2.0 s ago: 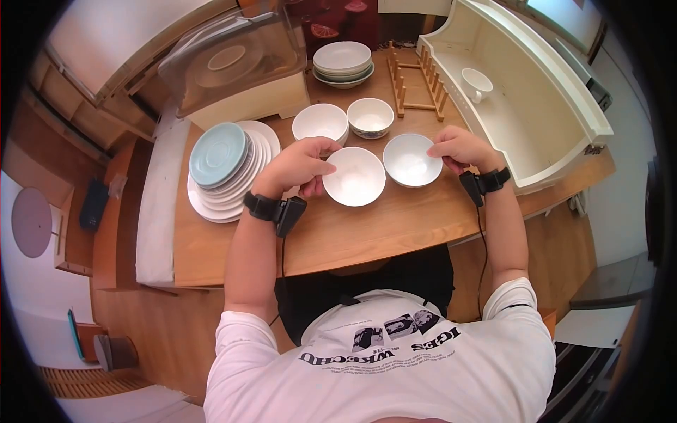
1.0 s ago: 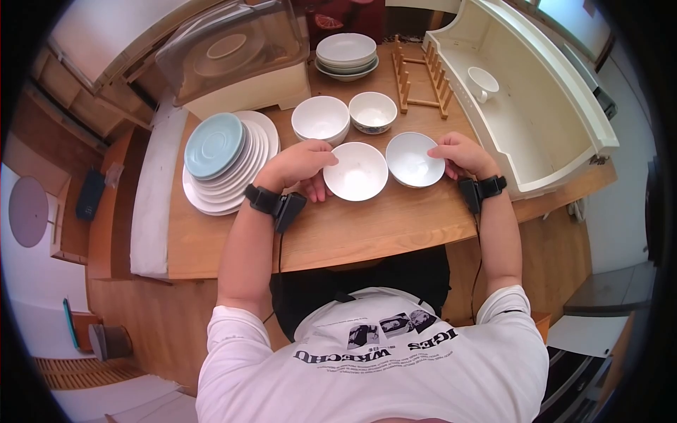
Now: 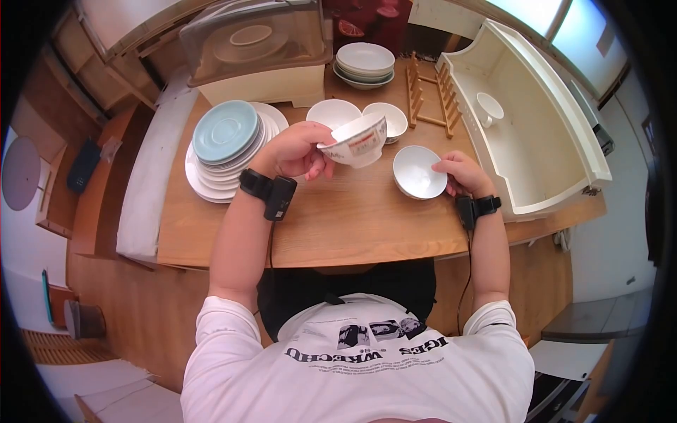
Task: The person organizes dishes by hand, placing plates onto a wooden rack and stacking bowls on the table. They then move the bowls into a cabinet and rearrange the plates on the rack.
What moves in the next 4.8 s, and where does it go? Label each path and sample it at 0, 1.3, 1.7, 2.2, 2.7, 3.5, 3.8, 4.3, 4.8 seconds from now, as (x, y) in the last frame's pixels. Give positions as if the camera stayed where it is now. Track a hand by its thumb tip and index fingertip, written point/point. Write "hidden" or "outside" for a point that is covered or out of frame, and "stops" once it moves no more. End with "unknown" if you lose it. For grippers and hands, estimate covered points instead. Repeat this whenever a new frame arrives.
white bowl with patterned outside: (354, 141) (310, 81) (328, 102) (329, 113) (329, 114) (343, 135) stops
pale blue bowl: (420, 172) (334, 115) (335, 132) (334, 136) (335, 138) (343, 141) stops
small white bowl with blue pattern: (389, 121) (389, 121) (389, 121) (383, 122) (356, 84) (336, 111) (338, 115) (348, 114) (350, 116)
white ceramic bowl: (332, 112) (332, 112) (332, 112) (332, 112) (326, 146) (333, 148) (336, 153) (350, 148) (361, 150)
white bowl with pink flowers: (341, 146) (341, 146) (341, 146) (341, 146) (344, 147) (350, 150) (351, 156) (346, 160) (342, 160)
left hand: (334, 137)/(340, 151) (289, 97)/(304, 100) (305, 109)/(318, 113) (307, 115)/(322, 107) (300, 99)/(317, 116) (313, 103)/(309, 112) (321, 105)/(320, 102) (356, 141)/(336, 98) (355, 139)/(338, 102)
right hand: (433, 165)/(440, 176) (356, 113)/(361, 130) (356, 109)/(365, 136) (398, 126)/(403, 144) (380, 92)/(383, 110) (359, 101)/(355, 89) (358, 117)/(354, 95) (359, 141)/(359, 102) (363, 140)/(362, 104)

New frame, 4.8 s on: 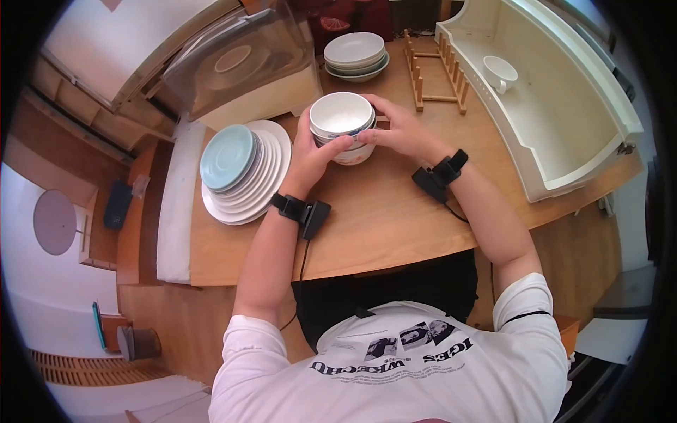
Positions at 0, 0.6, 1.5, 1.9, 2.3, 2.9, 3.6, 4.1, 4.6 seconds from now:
left hand: (349, 138)/(328, 103) (355, 151)/(338, 108) (351, 154)/(326, 109) stops
right hand: (359, 138)/(353, 98) (363, 139)/(356, 98) (362, 149)/(354, 99) (369, 146)/(359, 100) (371, 141)/(361, 95) (366, 139)/(358, 100) (367, 142)/(363, 108) (367, 144)/(362, 103) (368, 137)/(364, 101)

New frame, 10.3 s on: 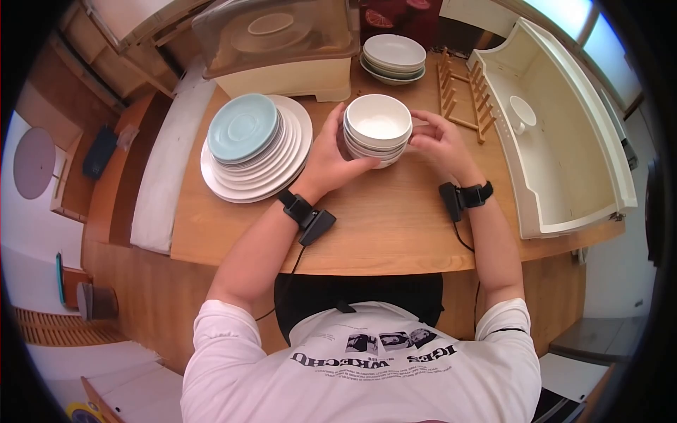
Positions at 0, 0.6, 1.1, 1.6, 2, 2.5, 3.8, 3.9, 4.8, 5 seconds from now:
white bowl with patterned outside: (376, 148) (377, 148) (365, 152) (357, 124) (345, 120) (340, 124) (423, 141) stops
pale blue bowl: (374, 153) (373, 153) (371, 154) (367, 151) (359, 145) (360, 148) (361, 129) (360, 130) (374, 141) (380, 142)
small white bowl with blue pattern: (379, 119) (377, 120) (377, 119) (436, 97) (421, 114) (408, 104) (403, 98) stops
white ceramic bowl: (376, 159) (373, 158) (372, 159) (368, 156) (360, 151) (361, 152) (365, 157) (366, 158) (374, 171) (377, 170)
white bowl with pink flowers: (381, 165) (384, 166) (375, 169) hidden hidden hidden hidden hidden (368, 182) (377, 180)
left hand: (378, 164)/(351, 104) (382, 164)/(362, 110) (380, 163)/(359, 111) (380, 162)/(357, 110) (375, 154)/(344, 105) (372, 154)/(340, 103) (376, 163)/(348, 111) (376, 164)/(347, 111) (379, 181)/(360, 115) (380, 179)/(357, 116)
right hand: (412, 136)/(406, 113) (420, 117)/(406, 125) (398, 118)/(412, 132) (455, 109)/(452, 117) (435, 122)/(431, 128) (421, 105)/(419, 119) (449, 141)/(449, 150) (445, 137)/(445, 147) (401, 142)/(413, 156) (411, 138)/(417, 148)

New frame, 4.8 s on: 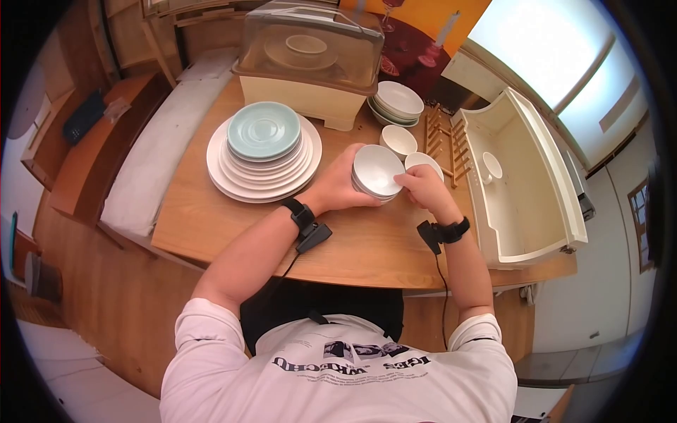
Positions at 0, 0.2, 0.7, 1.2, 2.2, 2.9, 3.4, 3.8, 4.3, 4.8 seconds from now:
white bowl with patterned outside: (424, 165) (424, 165) (424, 165) (424, 165) (424, 165) (424, 165) (421, 185) (421, 184) (420, 187) (421, 193)
pale blue bowl: (379, 170) (383, 172) (419, 212) (392, 200) (400, 201) (400, 201) (400, 201) (400, 201) (398, 203) (392, 195)
white ceramic bowl: (372, 196) (374, 195) (365, 159) (360, 152) (433, 165) (427, 168) (412, 169) (408, 169) (410, 170) (416, 176)
white bowl with pink flowers: (377, 201) (381, 202) (377, 185) (373, 167) (373, 167) (365, 151) (368, 145) (377, 147) (383, 150) (383, 150)
left hand: (377, 204)/(369, 147) (377, 203)/(364, 147) (372, 183)/(350, 139) (372, 176)/(358, 165) (360, 178)/(369, 153) (351, 173)/(357, 167) (350, 164)/(356, 155) (362, 166)/(359, 156) (359, 187)/(366, 158) (353, 180)/(363, 162)
right hand: (397, 176)/(404, 189) (407, 174)/(410, 183) (437, 212)/(439, 218) (411, 197)/(412, 212) (444, 180)/(444, 193) (438, 176)/(443, 193) (426, 174)/(428, 197) (425, 170)/(421, 197) (422, 179)/(421, 194) (430, 181)/(427, 194)

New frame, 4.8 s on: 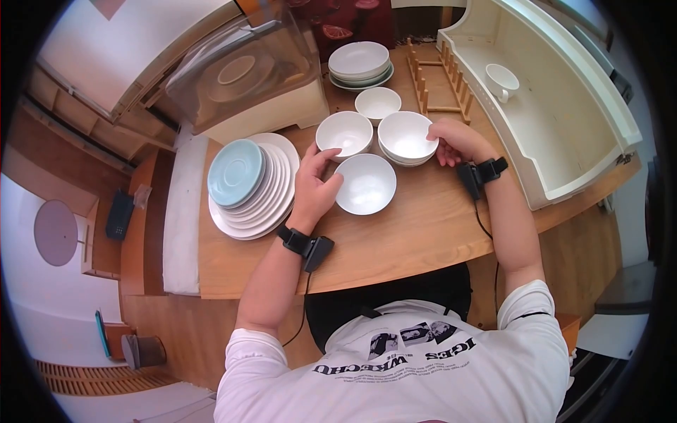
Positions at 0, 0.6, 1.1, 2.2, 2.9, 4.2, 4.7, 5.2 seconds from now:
white bowl with patterned outside: (406, 162) (417, 153) (374, 143) (398, 167) (368, 184) stops
pale blue bowl: (365, 184) (364, 189) (366, 199) (350, 161) (350, 155) (347, 166) (370, 176) (370, 176)
small white bowl with blue pattern: (378, 104) (378, 104) (378, 104) (378, 104) (378, 104) (360, 135) (360, 146) (364, 148)
white ceramic bowl: (408, 135) (420, 127) (393, 121) (394, 136) (366, 180) stops
white bowl with pink flowers: (345, 135) (351, 138) (373, 156) (369, 190) stops
left hand: (337, 175)/(340, 151) (338, 180)/(346, 154) (346, 191)/(360, 158) (325, 156)/(337, 160) (321, 153)/(329, 147) (312, 152)/(329, 159) (325, 153)/(337, 161) (333, 153)/(347, 166)
right hand: (428, 133)/(433, 148) (438, 128)/(438, 135) (409, 124)/(406, 130) (403, 136)/(399, 141) (387, 134)/(380, 142) (380, 146)/(379, 145) (383, 137)/(376, 132) (378, 141)/(378, 148)

